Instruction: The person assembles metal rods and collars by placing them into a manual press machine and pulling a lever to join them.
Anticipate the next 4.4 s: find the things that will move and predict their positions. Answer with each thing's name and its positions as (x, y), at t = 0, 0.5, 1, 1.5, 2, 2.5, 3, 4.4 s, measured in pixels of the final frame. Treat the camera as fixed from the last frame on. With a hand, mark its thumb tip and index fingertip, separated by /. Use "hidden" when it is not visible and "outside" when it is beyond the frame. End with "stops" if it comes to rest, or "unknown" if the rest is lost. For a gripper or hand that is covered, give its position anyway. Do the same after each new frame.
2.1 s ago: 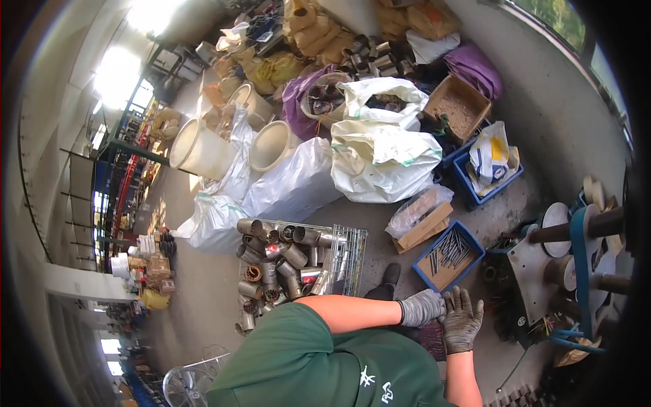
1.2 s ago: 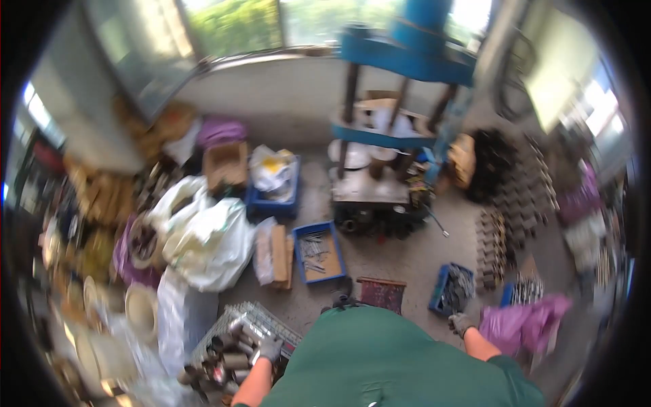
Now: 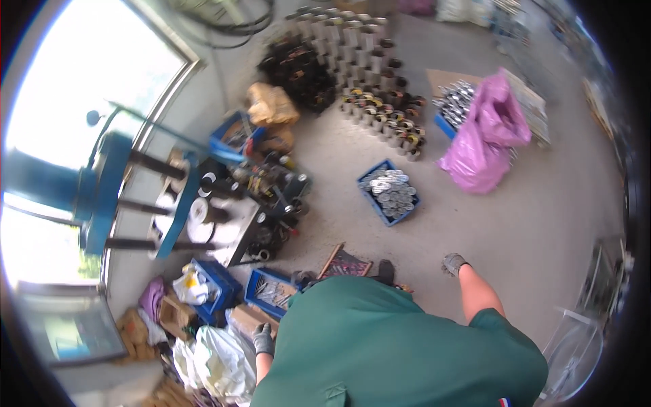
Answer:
small folding stool with red woven seat: (346, 265) (346, 265) (346, 265) (346, 265) (342, 272) (337, 280) hidden hidden
shallow blue bin with cardboard lining: (272, 292) (272, 292) (272, 292) (272, 292) (272, 292) (272, 292) (272, 292) (296, 315)
left hand: (267, 324)/(268, 323) (258, 319)/(260, 322) (258, 280)/(258, 281) (326, 292)/(327, 291) (329, 274)/(329, 265) (335, 278)/(339, 277) (301, 238)/(299, 234) (313, 338)/(315, 344)
right hand: (440, 263)/(440, 267) (400, 254)/(401, 253) (328, 224)/(330, 221) (321, 275)/(322, 272) (309, 228)/(310, 225) (301, 224)/(297, 220) (290, 233)/(286, 229) (305, 205)/(301, 204)

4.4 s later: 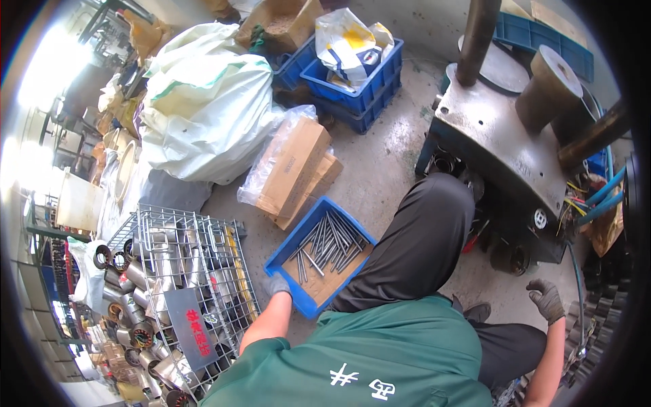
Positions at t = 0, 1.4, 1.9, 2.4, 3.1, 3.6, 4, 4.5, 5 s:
clear plastic bag: (273, 155) (273, 155) (295, 165) (291, 174) (297, 184) (282, 172) (284, 168) (282, 172) (269, 174)
narrow cardboard box: (292, 166) (289, 165) (285, 165) (282, 167) (292, 150) stops
left hand: (277, 269)/(266, 270) (272, 173)/(251, 160) (327, 194)/(325, 195) (330, 205)/(330, 199) (295, 163)/(292, 161) (278, 172)/(273, 164) (280, 183)/(280, 169) (281, 187)/(270, 172) (267, 172)/(265, 161)
right hand: (531, 297)/(531, 287) (542, 288)/(542, 282) (542, 290)/(542, 284) (543, 288)/(542, 283) (545, 291)/(545, 286) (542, 289)/(542, 284) (542, 301)/(541, 296) (540, 300)/(540, 295) (533, 283)/(534, 276)

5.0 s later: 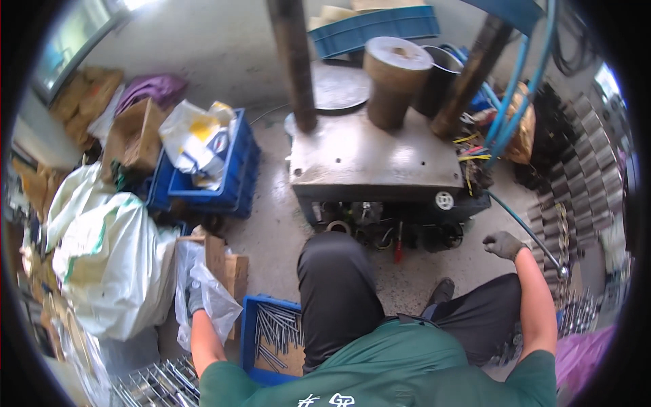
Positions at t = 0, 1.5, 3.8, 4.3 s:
silver metal cylinder: hidden (364, 115) (380, 120) (380, 120)
silver metal cylinder: hidden hidden (472, 113) (444, 167)
dark steel sleeve: hidden (439, 241) (448, 151) (448, 151)
left hand: (201, 287)/(195, 278) (372, 119)/(352, 96) (393, 140)/(408, 146) (424, 154)/(424, 156)
right hand: (484, 247)/(482, 240) (431, 264)/(426, 250) (467, 112)/(475, 96) (449, 166)/(449, 157)

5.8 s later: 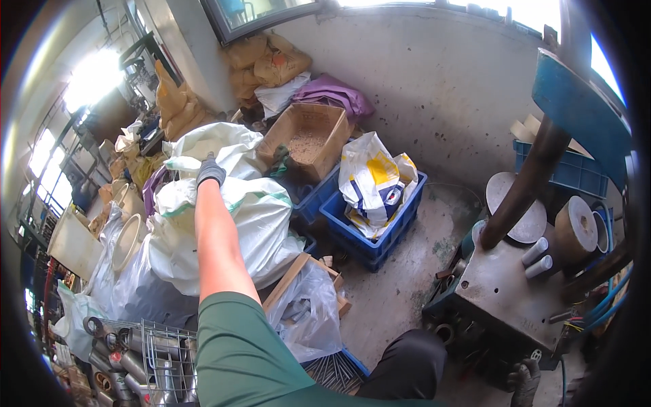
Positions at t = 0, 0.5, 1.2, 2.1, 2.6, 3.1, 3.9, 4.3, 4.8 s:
left hand: (220, 169)/(210, 154) (212, 200)/(210, 198) (352, 229)/(353, 218) (396, 310)/(396, 305) (323, 377)/(311, 369) (329, 373)/(308, 357) (345, 370)/(315, 354) (336, 359)/(332, 341) (418, 356)/(422, 332)
right hand: (522, 366)/(527, 354) (516, 378)/(519, 368) (513, 392)/(519, 385) outside (527, 406)/(528, 402) (529, 403)/(530, 398) (521, 405)/(524, 398) stops

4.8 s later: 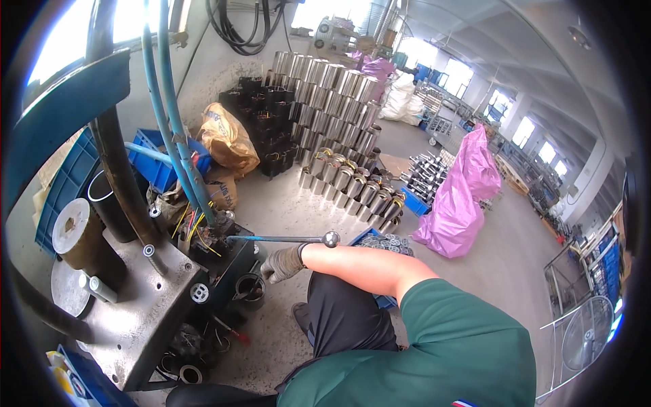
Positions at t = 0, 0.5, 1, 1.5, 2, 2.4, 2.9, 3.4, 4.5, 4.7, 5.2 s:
bunch of steel rods: hidden hidden hidden outside (103, 348) (101, 317) (105, 318) stops
left hand: (222, 393)/(197, 390) (222, 391)/(195, 386) (221, 390)/(192, 382) outside (112, 344)/(103, 341) (111, 323)/(95, 321) (117, 319)/(87, 319) outside outside outside outside
right hand: (274, 283)/(268, 280) (273, 280)/(268, 277) (271, 283)/(266, 281) (272, 284)/(267, 278) (269, 282)/(262, 279) (269, 285)/(264, 282) (269, 284)/(263, 281) (277, 263)/(263, 263) (282, 244)/(275, 242) (287, 246)/(281, 244) (290, 245)/(282, 242)

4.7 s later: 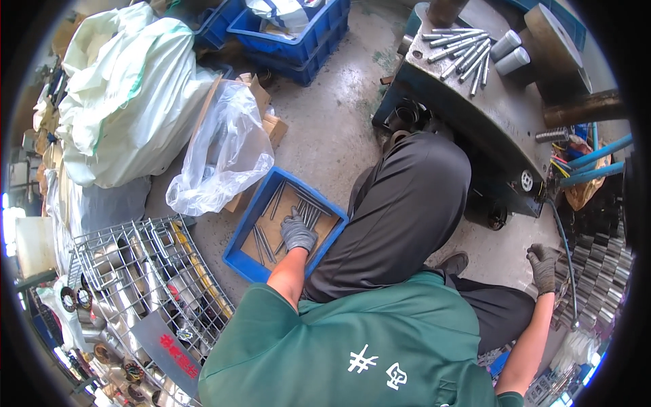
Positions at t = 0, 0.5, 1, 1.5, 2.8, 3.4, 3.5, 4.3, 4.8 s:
bunch of steel rods: (304, 217) (303, 222) (302, 226) (295, 227) (449, 36) (455, 42) stops
small bunch of steel rods: (262, 244) (262, 244) (262, 244) (262, 244) hidden hidden (258, 236) (280, 232) (311, 223)
left hand: (314, 231)/(293, 208) (305, 225)/(300, 218) (298, 226)/(300, 219) (300, 236)/(290, 224) (480, 50)/(469, 16) (279, 199)/(272, 192) (275, 233)/(260, 228) (284, 237)/(278, 232) (312, 231)/(309, 223)

